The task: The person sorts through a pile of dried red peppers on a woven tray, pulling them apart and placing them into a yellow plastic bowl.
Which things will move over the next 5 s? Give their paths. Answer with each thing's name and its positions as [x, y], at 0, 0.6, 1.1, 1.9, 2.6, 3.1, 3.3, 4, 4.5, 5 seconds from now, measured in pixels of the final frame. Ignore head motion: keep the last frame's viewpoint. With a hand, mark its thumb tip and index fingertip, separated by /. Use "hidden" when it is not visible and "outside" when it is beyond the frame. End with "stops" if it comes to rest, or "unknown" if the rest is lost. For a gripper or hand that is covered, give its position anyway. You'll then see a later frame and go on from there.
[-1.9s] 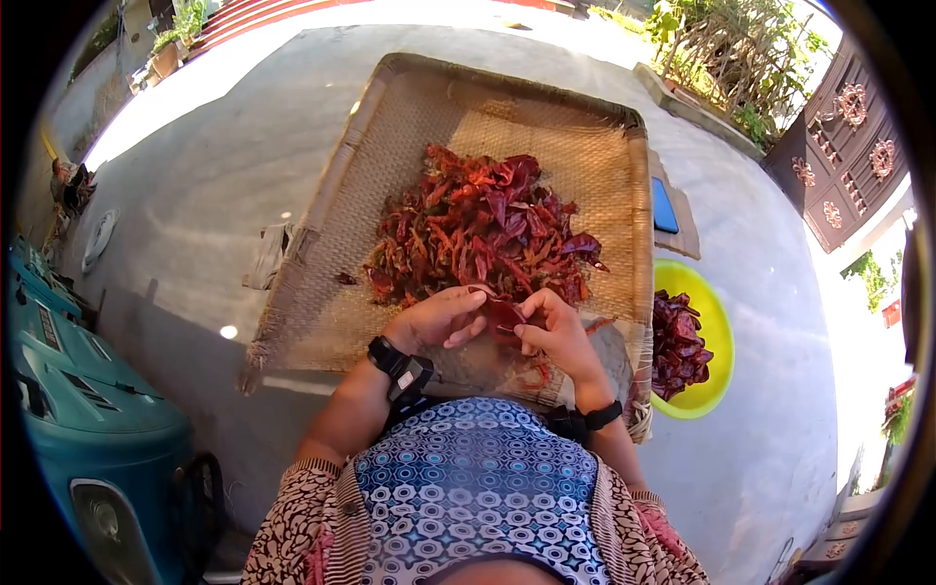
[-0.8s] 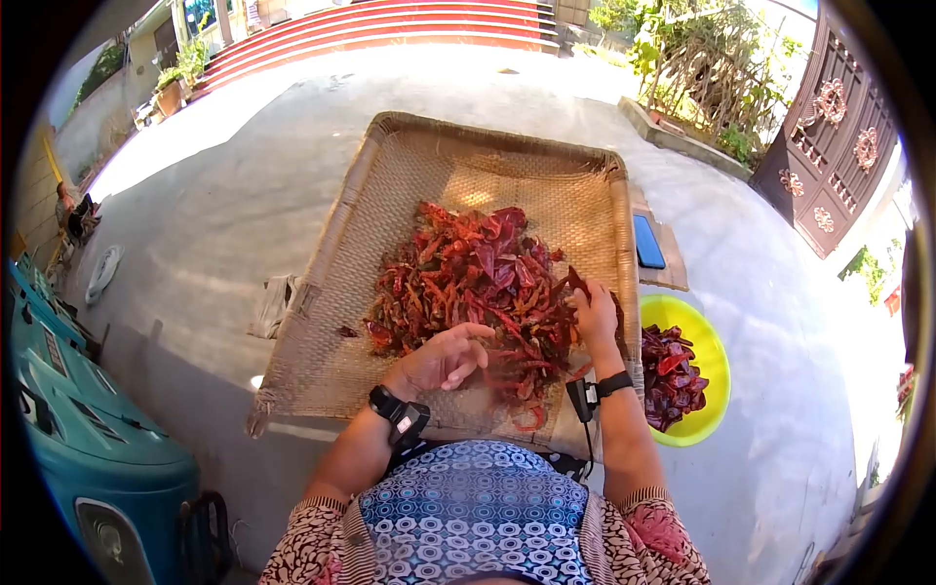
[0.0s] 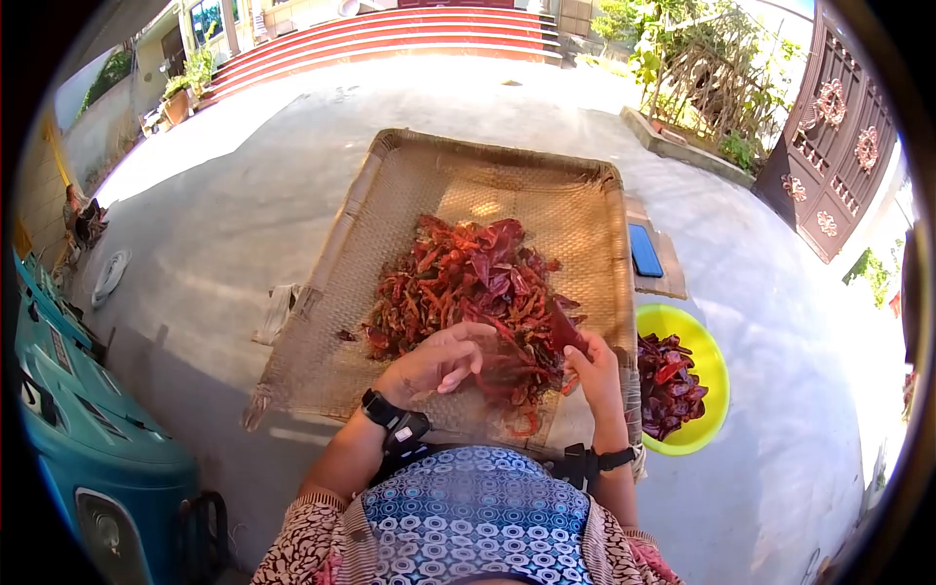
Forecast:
woven bamboo tray: [468, 292] [471, 286] [475, 275] [469, 290] [468, 297] stops
dried red pepper: hidden hidden hidden hidden [540, 336] [666, 326] hidden hidden hidden hidden
dried red pepper: hidden hidden hidden hidden hidden hidden hidden hidden [483, 347] [498, 362]
left hand: [471, 344]/[491, 335] [504, 251]/[487, 223] [510, 265]/[501, 225] [503, 329]/[520, 314] [525, 349]/[538, 317] [449, 320]/[453, 290] [439, 320]/[442, 301] [486, 374]/[491, 356] [464, 349]/[465, 337] [470, 359]/[475, 355]
right hand: [567, 350]/[568, 337] [611, 350]/[639, 333] [613, 350]/[639, 331] [610, 349]/[639, 332] [571, 353]/[583, 325] [676, 339]/[668, 327] [668, 345]/[653, 332] [525, 367]/[522, 357] [620, 338]/[604, 335] [524, 365]/[520, 362]

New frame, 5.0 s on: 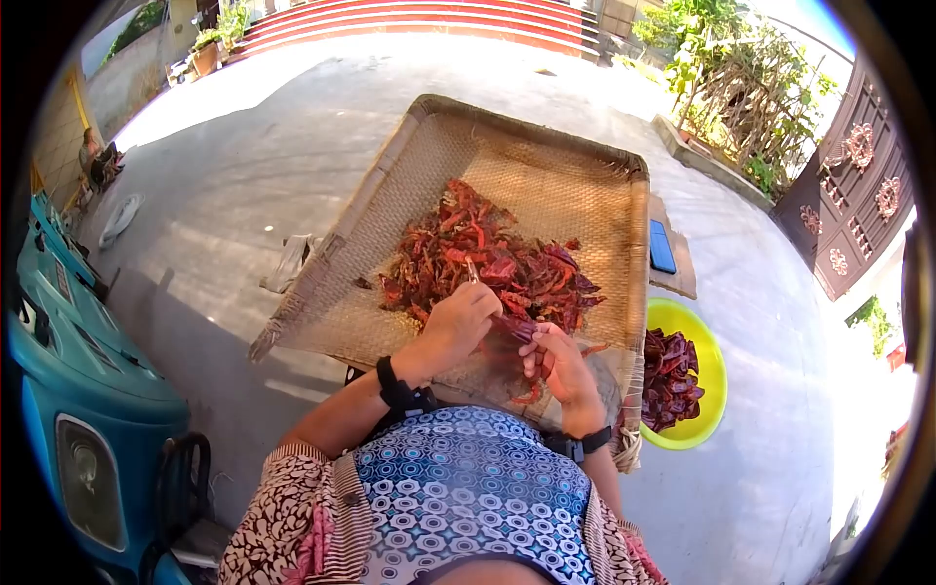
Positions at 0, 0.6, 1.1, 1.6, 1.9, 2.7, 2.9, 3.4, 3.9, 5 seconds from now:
dried red pepper: [515, 326] [680, 323] hidden hidden hidden hidden hidden hidden hidden hidden
dried red pepper: hidden hidden hidden hidden hidden hidden hidden [487, 275] [513, 309] [674, 329]
left hand: [488, 319]/[494, 314] [491, 285]/[493, 268] [514, 333]/[520, 329] [484, 269]/[494, 259] [512, 305]/[519, 292] [472, 254]/[462, 233] [471, 257]/[461, 241] [491, 283]/[486, 273] [508, 318]/[502, 318] [475, 300]/[477, 282]
right hand: [539, 333]/[535, 329] [665, 334]/[660, 327] [535, 331]/[528, 338] [662, 342]/[650, 333] [576, 330]/[569, 324] [653, 335]/[643, 330] [619, 331]/[613, 326] [549, 312]/[546, 306] [522, 321]/[521, 314] [675, 325]/[664, 315]

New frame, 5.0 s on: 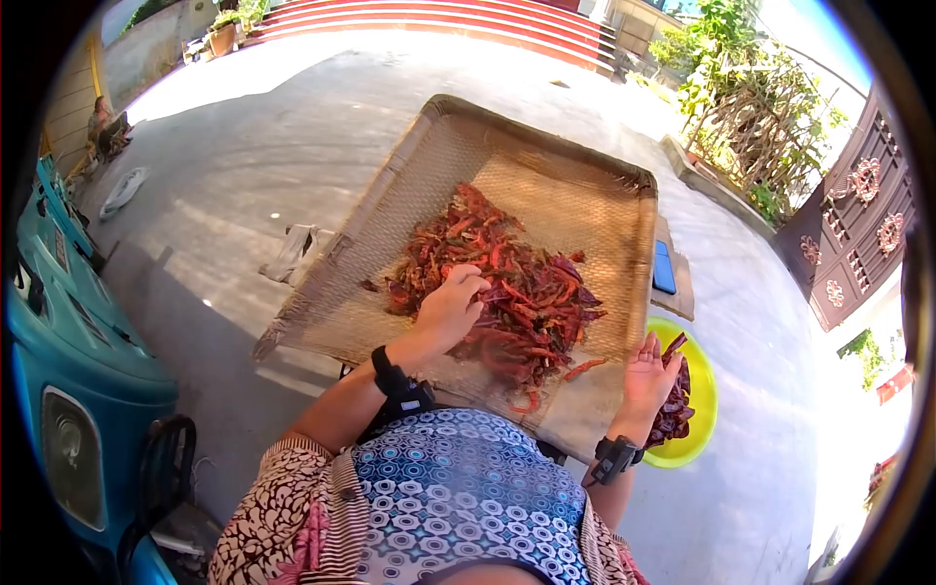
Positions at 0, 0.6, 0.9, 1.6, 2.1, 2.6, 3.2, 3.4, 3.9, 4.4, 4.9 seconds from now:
dried red pepper: hidden hidden hidden hidden hidden [500, 296] [604, 325] [662, 357] hidden hidden hidden
left hand: [479, 305]/[483, 288] [459, 294]/[461, 277] [456, 293]/[456, 282] [490, 336]/[498, 309] [474, 305]/[471, 301] [476, 297]/[467, 304] [466, 310]/[460, 305] [460, 332]/[459, 318] [485, 331]/[485, 323] [461, 302]/[478, 290] [491, 304]/[487, 299]
right hand: [673, 344]/[663, 335] [586, 305]/[592, 292] [597, 305]/[600, 300] [578, 274]/[588, 265] [579, 278]/[585, 278] [669, 339]/[661, 331] [617, 333]/[608, 327] [664, 349]/[651, 336] [511, 331]/[507, 327] [654, 352]/[643, 341] [535, 321]/[530, 318]

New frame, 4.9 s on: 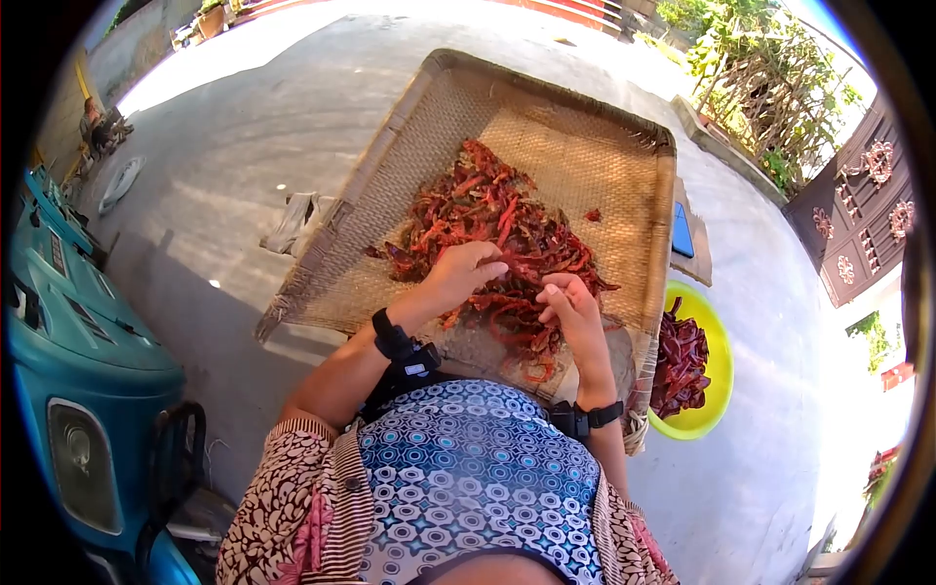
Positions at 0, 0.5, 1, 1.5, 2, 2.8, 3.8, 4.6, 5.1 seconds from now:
dried red pepper: hidden hidden [530, 254] [540, 304] hidden hidden hidden hidden hidden
dried red pepper: hidden hidden hidden hidden hidden hidden [571, 249] [687, 306] hidden
dried red pepper: hidden hidden hidden hidden hidden hidden [505, 216] [509, 214] [544, 271]
left hand: [503, 266]/[498, 261] [514, 277]/[512, 274] [519, 261]/[520, 254] [523, 309]/[521, 304] [501, 254]/[506, 246] [514, 279]/[518, 260] [431, 242]/[427, 222] [502, 234]/[501, 212] [517, 268]/[518, 260]
right hand: [551, 285]/[545, 282] [531, 298]/[528, 302] [656, 304]/[645, 296] [553, 309]/[549, 309] [671, 321]/[659, 312] [606, 311]/[601, 310] [562, 253]/[571, 246] [684, 309]/[669, 299] [560, 284]/[561, 273]

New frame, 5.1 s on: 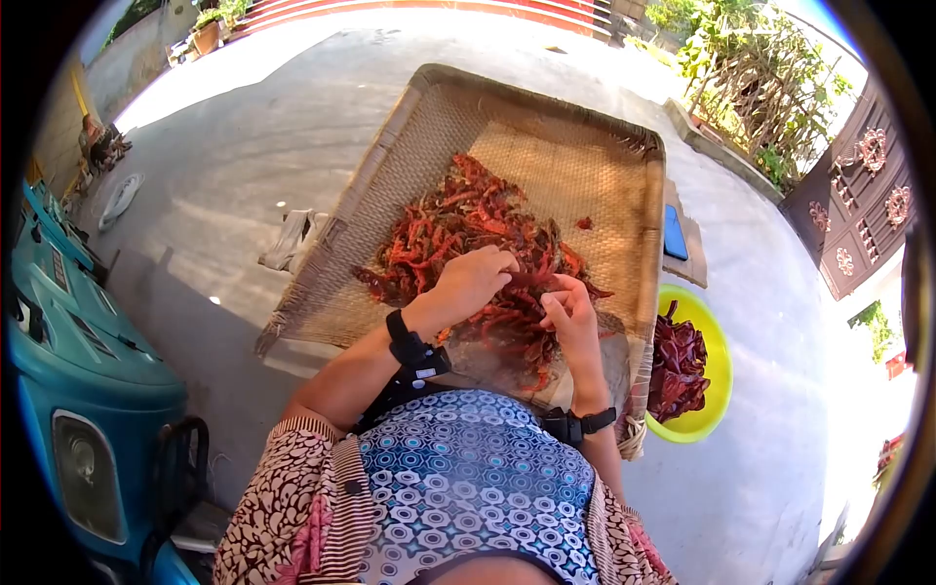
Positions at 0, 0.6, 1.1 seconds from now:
dried red pepper: [534, 281] [704, 337] hidden
left hand: [507, 279]/[508, 271] [504, 303]/[519, 284] [493, 309]/[501, 298]
right hand: [550, 293]/[550, 282] [681, 323]/[669, 314] [577, 297]/[591, 278]

